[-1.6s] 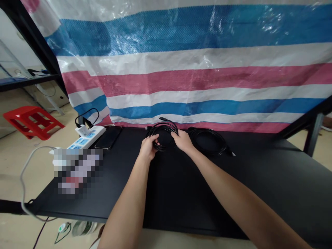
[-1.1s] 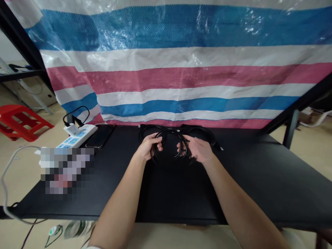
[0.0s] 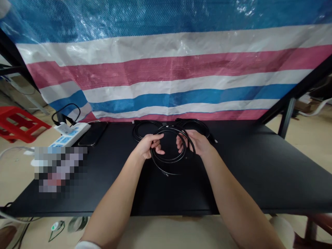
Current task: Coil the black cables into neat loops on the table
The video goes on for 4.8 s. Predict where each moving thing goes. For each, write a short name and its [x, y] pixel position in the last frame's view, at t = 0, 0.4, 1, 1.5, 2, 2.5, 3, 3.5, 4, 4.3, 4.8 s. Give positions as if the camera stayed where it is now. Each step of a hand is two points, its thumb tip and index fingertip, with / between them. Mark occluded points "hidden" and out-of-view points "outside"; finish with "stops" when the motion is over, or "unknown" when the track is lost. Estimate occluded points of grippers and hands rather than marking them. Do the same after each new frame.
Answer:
black cable: [171, 147] [173, 151] [170, 139] [168, 143] [167, 142] [165, 141] [153, 138] [143, 127] [142, 128] [143, 130] [148, 129]
left hand: [166, 134]/[153, 141] [169, 137]/[159, 139] [154, 135]/[154, 126] [155, 141]/[159, 135] [153, 138]/[160, 128] [153, 136]/[153, 133] [147, 129]/[138, 133] [136, 131]/[134, 122] [147, 136]/[149, 135] [151, 141]/[156, 139] [154, 139]/[156, 137]
right hand: [185, 133]/[177, 136] [177, 138]/[174, 136] [180, 145]/[180, 140] [178, 150]/[177, 146] [175, 149]/[182, 147] [175, 140]/[178, 141] [162, 129]/[165, 130] [152, 119]/[154, 122] [153, 122]/[155, 123] [154, 123]/[153, 120] [198, 128]/[195, 128]

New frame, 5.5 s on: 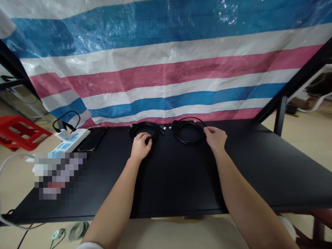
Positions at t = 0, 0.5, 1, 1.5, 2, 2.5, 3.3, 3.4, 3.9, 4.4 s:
black cable: [189, 129] [186, 130] [175, 128] [164, 129] [169, 122] [170, 127] [171, 126] [171, 127] [177, 129] [174, 138]
left hand: [150, 139]/[152, 137] [169, 143]/[164, 133] [138, 126]/[140, 139] [123, 125]/[131, 139] [111, 128]/[119, 136] [108, 131]/[111, 134] [131, 125]/[132, 135] [136, 125]/[136, 136] [143, 127]/[141, 139] [157, 131]/[157, 140]
right hand: [203, 128]/[202, 129] [201, 136]/[203, 132] [221, 124]/[216, 125] [202, 132]/[201, 129] [214, 128]/[219, 124] [223, 121]/[227, 125] [213, 117]/[208, 131] [204, 120]/[203, 131] [196, 126]/[202, 132] [192, 126]/[182, 135]

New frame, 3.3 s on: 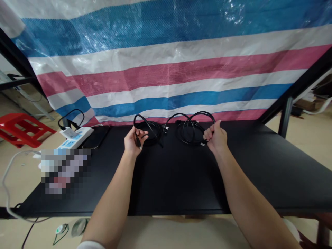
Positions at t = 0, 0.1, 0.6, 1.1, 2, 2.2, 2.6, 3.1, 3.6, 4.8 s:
black cable: [174, 125] [174, 126] [179, 128] [176, 138] [172, 139] [171, 142] [171, 140] [169, 142] [170, 141] [172, 139]
left hand: [134, 124]/[136, 134] [140, 124]/[139, 135] [146, 125]/[144, 138] [160, 130]/[159, 139] [167, 137]/[161, 139] [162, 136]/[159, 132] [159, 134]/[160, 134] [166, 145]/[155, 147] [160, 139]/[158, 137] [159, 146]/[161, 137]
right hand: [217, 117]/[211, 131] [207, 120]/[206, 131] [199, 126]/[205, 131] [195, 126]/[185, 135] [179, 132]/[185, 142] [175, 136]/[181, 142] [176, 135]/[179, 141] [175, 141]/[181, 145] [178, 138]/[180, 141] [180, 145]/[178, 135]

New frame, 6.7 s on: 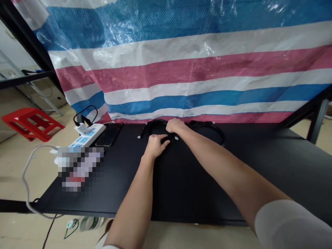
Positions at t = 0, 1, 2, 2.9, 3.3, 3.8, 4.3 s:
black cable: [159, 131] [161, 130] [171, 131] stops
black cable: [207, 133] [207, 133] [207, 133] [209, 132] [216, 130] [208, 136] [194, 139]
left hand: [168, 140]/[169, 136] [164, 140]/[168, 140] [151, 134]/[150, 133] [153, 132]/[152, 129] [181, 137]/[177, 128] [184, 136]/[185, 138] [155, 121]/[159, 137]
right hand: [165, 131]/[167, 126] [168, 128]/[165, 123] [224, 134]/[227, 134] [224, 131]/[226, 130] [241, 135]/[241, 131] [250, 139]/[232, 135] [227, 132]/[227, 132]

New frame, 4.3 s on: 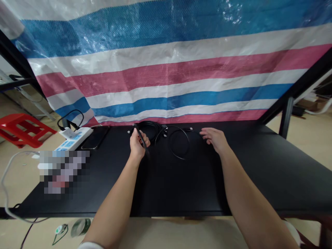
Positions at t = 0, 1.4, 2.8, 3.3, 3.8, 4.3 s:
black cable: [174, 139] [172, 135] [176, 129] [177, 130] [176, 131] [180, 134]
left hand: [133, 123]/[137, 139] [94, 126]/[104, 135] [133, 125]/[135, 128] [141, 127]/[141, 135] [152, 132]/[148, 145] [155, 132]/[151, 148]
right hand: [203, 131]/[203, 131] [233, 130]/[239, 132] [202, 125]/[206, 130] [198, 128]/[209, 132] [187, 138]/[198, 137] [191, 133]/[202, 138]

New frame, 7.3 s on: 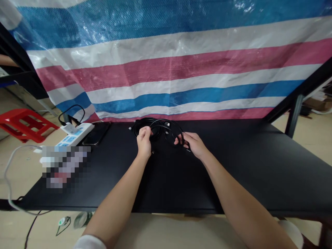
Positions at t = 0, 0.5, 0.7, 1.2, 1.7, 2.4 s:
black cable: [167, 133] [170, 137] [172, 140] [175, 139] [173, 137] [177, 136]
left hand: [149, 125]/[150, 136] [152, 127]/[152, 136] [155, 127]/[155, 136] [162, 130]/[159, 134] [156, 131]/[154, 136] [167, 142]/[158, 135]
right hand: [179, 132]/[178, 140] [182, 139]/[186, 141] [178, 138]/[189, 142] [183, 127]/[191, 136] [181, 128]/[189, 136] [189, 125]/[194, 137]

